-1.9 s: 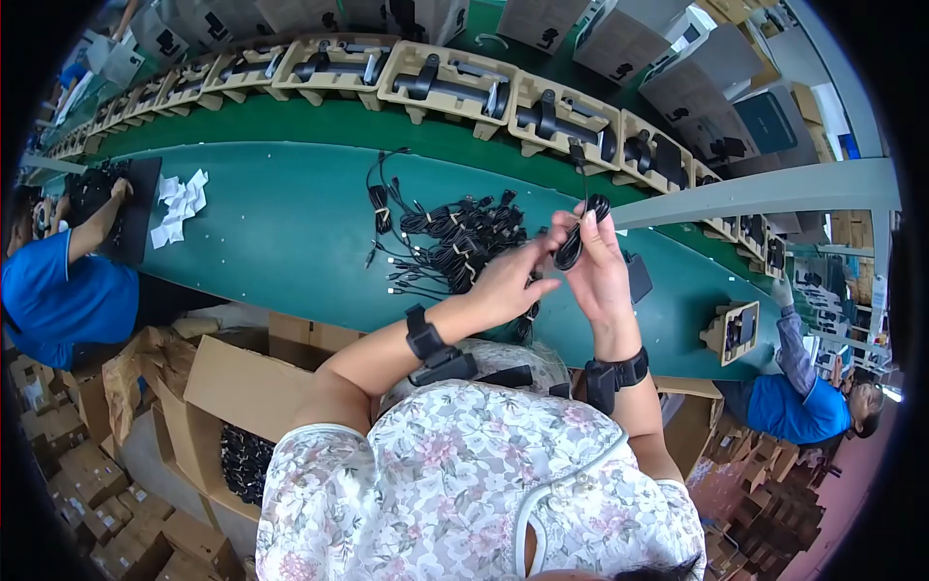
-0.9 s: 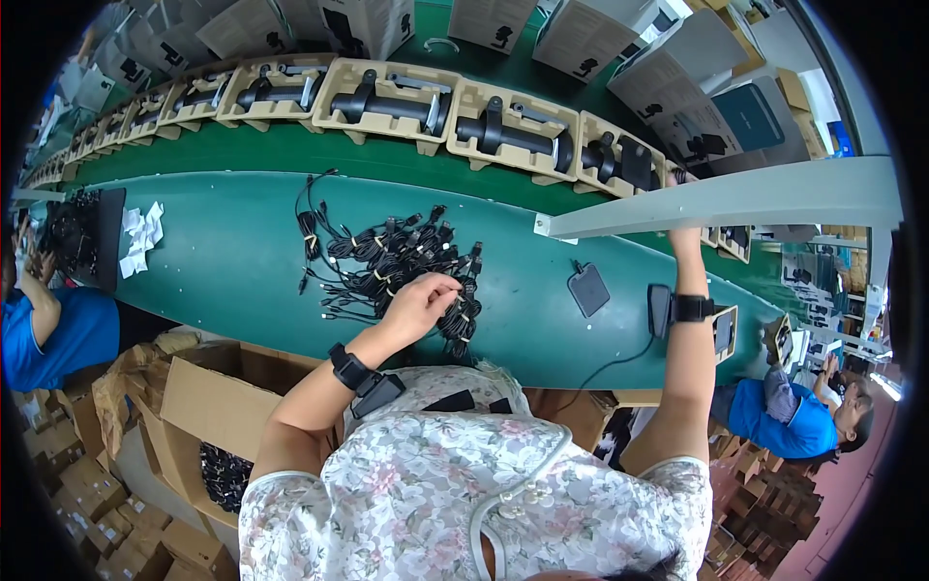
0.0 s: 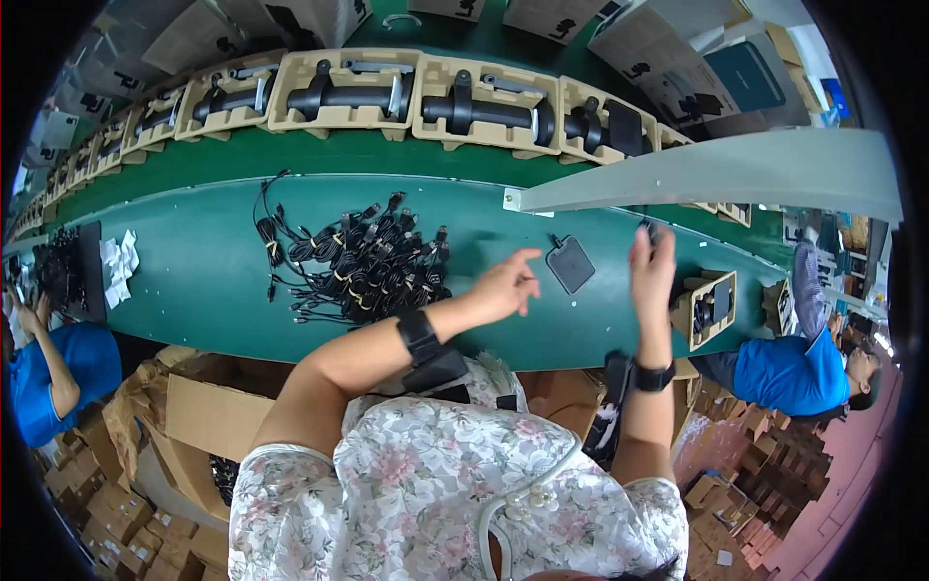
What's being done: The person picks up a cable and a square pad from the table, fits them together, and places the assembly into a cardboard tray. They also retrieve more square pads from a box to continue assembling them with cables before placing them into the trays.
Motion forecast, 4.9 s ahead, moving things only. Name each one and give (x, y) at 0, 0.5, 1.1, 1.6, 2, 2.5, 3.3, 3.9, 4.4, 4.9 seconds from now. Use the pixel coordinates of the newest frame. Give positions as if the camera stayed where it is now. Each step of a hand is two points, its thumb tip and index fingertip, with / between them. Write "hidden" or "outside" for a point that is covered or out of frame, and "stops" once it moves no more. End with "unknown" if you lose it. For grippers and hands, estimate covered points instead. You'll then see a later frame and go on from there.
coiled black cable: (649, 235) (586, 116) (586, 105) (599, 123) (609, 124) (609, 124) hidden hidden hidden hidden
coiled black cable: hidden hidden hidden hidden hidden hidden hidden (334, 240) (332, 231) (353, 198)
dark square pad: (570, 264) (570, 264) (570, 264) (570, 264) (556, 273) (527, 309) (577, 103) (568, 115) stops
left hand: (534, 287)/(541, 266) (436, 289)/(438, 266) (434, 288)/(435, 274) (431, 296)/(434, 282) (476, 309)/(479, 309) (524, 301)/(521, 283) (333, 254)/(332, 245) (340, 249)/(335, 249) (334, 248)/(326, 240) (300, 243)/(314, 249)
right hand: (638, 234)/(645, 224) (590, 118)/(599, 112) (583, 107)/(591, 104) (600, 133)/(605, 121) (544, 245)/(558, 242) (552, 301)/(552, 297) (594, 115)/(604, 107) (621, 135)/(632, 129) (408, 267)/(410, 242) (334, 191)/(337, 186)

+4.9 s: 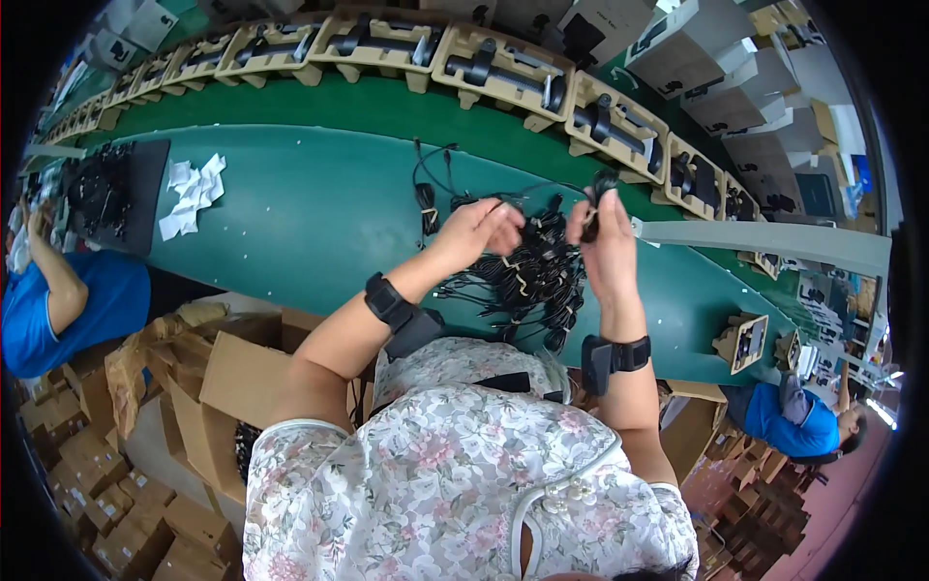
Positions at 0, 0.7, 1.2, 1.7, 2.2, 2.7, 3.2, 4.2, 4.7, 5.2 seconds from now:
coiled black cable: (595, 206) (613, 239) (687, 171) (685, 175) hidden hidden hidden hidden hidden hidden
stack of dark square pads: hidden hidden hidden hidden hidden hidden hidden (614, 435) (644, 450) (641, 311)
left hand: (521, 228)/(520, 236) (576, 244)/(585, 251) (499, 239)/(503, 216) (491, 217)/(495, 191) (619, 345)/(645, 325) (652, 521)/(650, 514) (630, 437)/(634, 440) (618, 433)/(614, 420) (661, 451)/(658, 424) (653, 300)/(639, 273)
right hand: (586, 195)/(569, 188) (608, 249)/(613, 224) (688, 175)/(696, 176) (678, 165)/(684, 173) (671, 157)/(673, 157) (589, 249)/(605, 226) (601, 451)/(610, 449) (614, 435)/(620, 436) (655, 451)/(652, 443) (662, 314)/(655, 292)

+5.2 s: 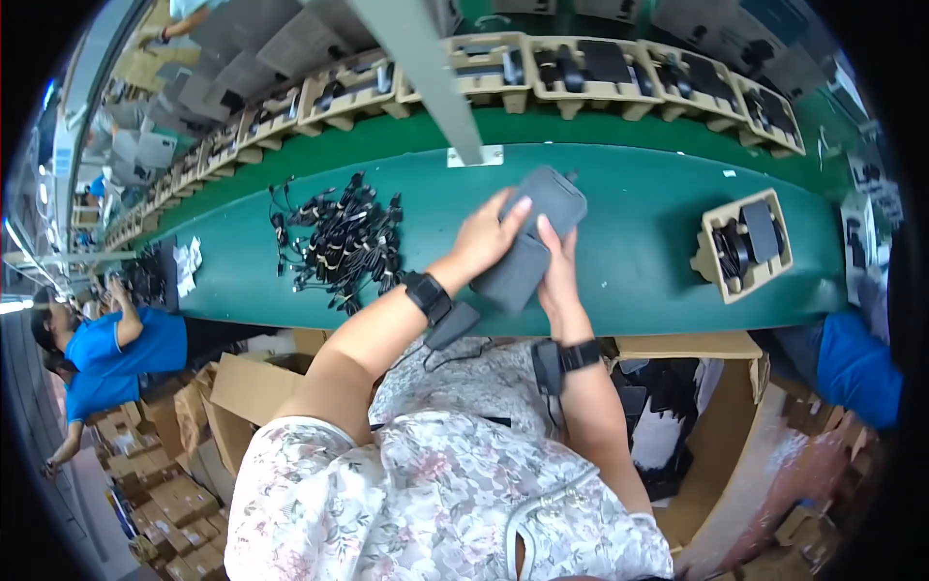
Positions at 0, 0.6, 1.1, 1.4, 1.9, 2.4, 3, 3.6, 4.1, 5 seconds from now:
coiled black cable: hidden hidden hidden hidden hidden hidden (333, 182) (408, 159) (468, 200) hidden
stack of dark square pads: (531, 232) (498, 204) (488, 199) stops
dark square pad: hidden (493, 178) (560, 181) (604, 176) (535, 96) hidden hidden hidden (493, 35) (493, 35)
dark square pad: hidden hidden (466, 248) (443, 247) (432, 240) stops
left hand: (527, 208)/(510, 189) (476, 224)/(444, 183) (462, 250)/(433, 223) (445, 236)/(413, 203) (543, 182)/(534, 162) (389, 242)/(378, 232) (339, 184)/(327, 180) (417, 228)/(427, 221) (441, 213)/(447, 199) (421, 263)/(418, 247)
right hand: (544, 220)/(557, 204) (517, 200)/(542, 197) (588, 195)/(586, 209) (613, 207)/(622, 219) (582, 114)/(580, 112) (531, 53)/(530, 41) (500, 150)/(494, 144) (407, 138)/(389, 145) (470, 220)/(474, 207) (476, 67)/(493, 60)

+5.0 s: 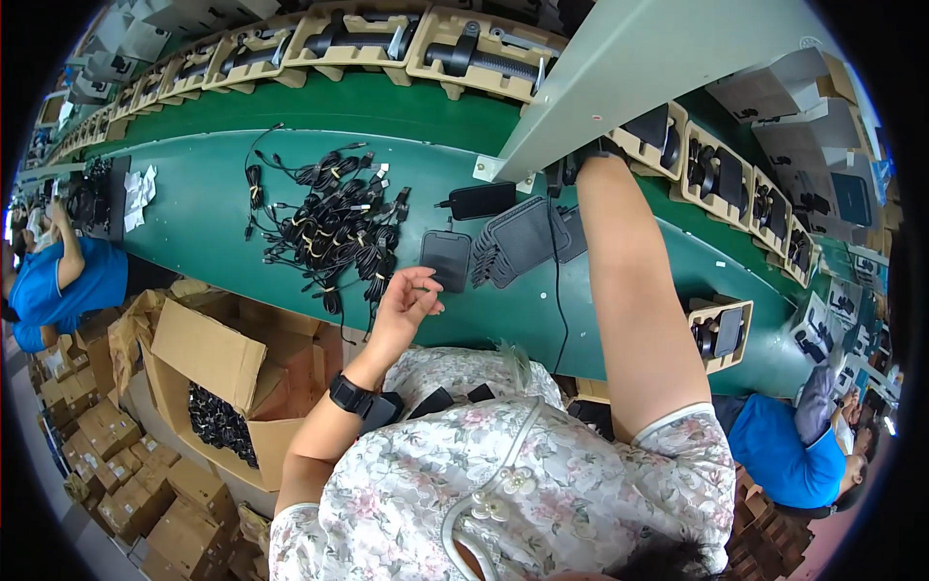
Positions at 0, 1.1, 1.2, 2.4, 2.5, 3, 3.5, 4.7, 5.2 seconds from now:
coiled black cable: hidden hidden hidden hidden hidden hidden (316, 172) (309, 162) (381, 87)
dark square pad: (444, 260) (444, 260) (444, 260) (442, 258) (432, 261) (406, 137) (470, 25) stops
dark square pad: (482, 200) (416, 138) (436, 122) hidden hidden hidden hidden hidden hidden
left hand: (435, 293)/(433, 271) (413, 171)/(408, 166) (424, 154)/(420, 151) (437, 253)/(419, 222) (426, 249)/(410, 225) (375, 134)/(378, 126) (448, 130)/(443, 125) (319, 167)/(303, 160) (376, 88)/(374, 70)
right hand: (556, 72)/(575, 71) (603, 128)/(605, 122) (583, 123)/(581, 116) (612, 103)/(612, 87) (613, 109)/(608, 94) (586, 82)/(584, 75) (493, 13)/(495, 4) (475, 5)/outside (389, 63)/(368, 48)

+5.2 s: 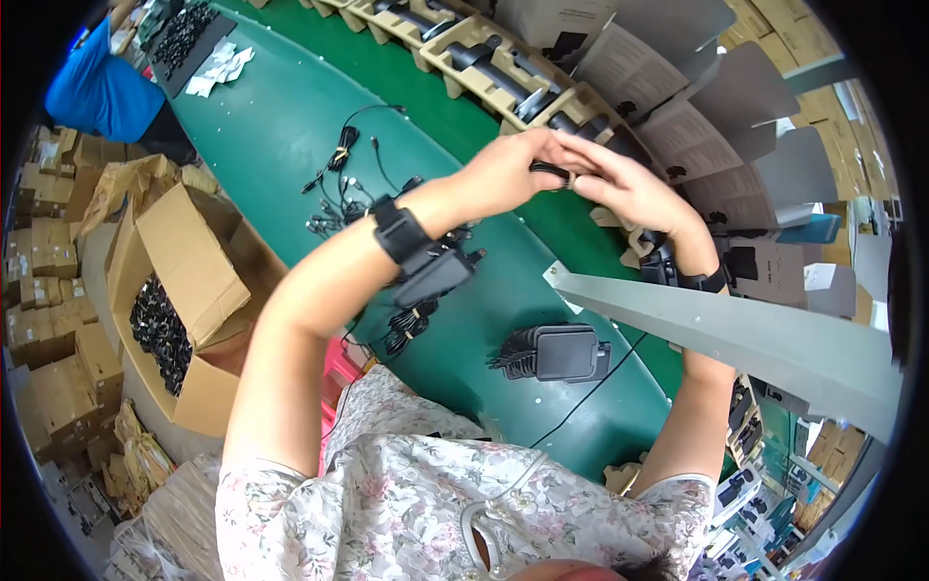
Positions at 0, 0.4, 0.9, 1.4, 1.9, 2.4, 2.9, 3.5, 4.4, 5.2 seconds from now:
coiled black cable: (556, 173) (673, 162) hidden hidden hidden hidden hidden hidden hidden hidden
coiled black cable: (343, 148) (343, 148) (343, 148) (343, 148) (343, 148) (343, 148) (343, 148) (343, 148) (343, 148) (366, 144)
stack of dark square pads: (557, 353) (557, 353) (557, 353) (557, 353) (557, 353) (557, 353) (557, 353) (554, 347) (520, 316) (520, 316)
dark square pad: (640, 170) (651, 186) (668, 211) stops
dark square pad: hidden hidden hidden hidden hidden hidden hidden (577, 359) (435, 206) (574, 111)
left hand: (557, 174)/(563, 154) (664, 180)/(668, 186) (675, 262)/(679, 258) (551, 236)/(553, 220) (423, 268)/(429, 257) (403, 272)/(409, 258) (481, 325)/(487, 307) (526, 348)/(535, 308) (442, 210)/(473, 203) (364, 156)/(354, 142)
right hand: (590, 167)/(574, 130) (674, 169)/(666, 149) (673, 271)/(679, 246) (703, 248)/(707, 251) (674, 223)/(678, 225) (671, 233)/(671, 229) (677, 252)/(685, 240) (570, 357)/(597, 342) (513, 220)/(504, 222) (578, 143)/(596, 140)

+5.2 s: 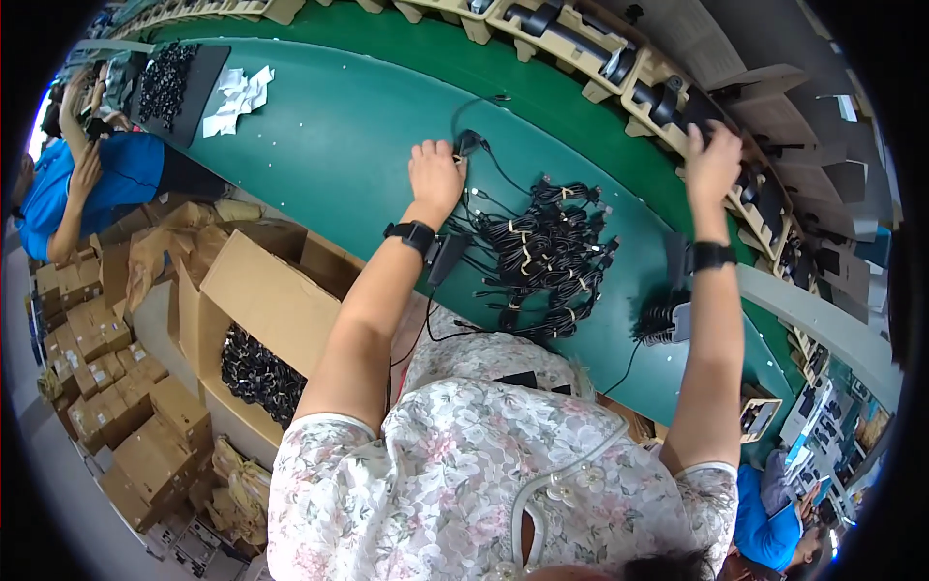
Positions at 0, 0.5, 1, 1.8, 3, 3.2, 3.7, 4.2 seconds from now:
coiled black cable: (463, 148) (626, 204) (636, 335) (753, 183) (748, 180) hidden hidden hidden
coiled black cable: hidden hidden hidden hidden (515, 168) (522, 169) (604, 251) (580, 202)
dark square pad: (703, 113) (728, 143) stops
left hand: (466, 162)/(450, 149) (580, 213)/(583, 199) (634, 318)/(633, 323) (737, 514)/(775, 536) (509, 181)/(519, 163) (518, 176)/(520, 160) (590, 243)/(604, 229) (578, 210)/(594, 223)
right hand: (691, 129)/(705, 125) (625, 199)/(616, 187) (656, 340)/(664, 326) (762, 182)/(767, 180) (744, 172)/(747, 170) (765, 225)/(767, 220) (617, 266)/(630, 238) (586, 220)/(606, 190)

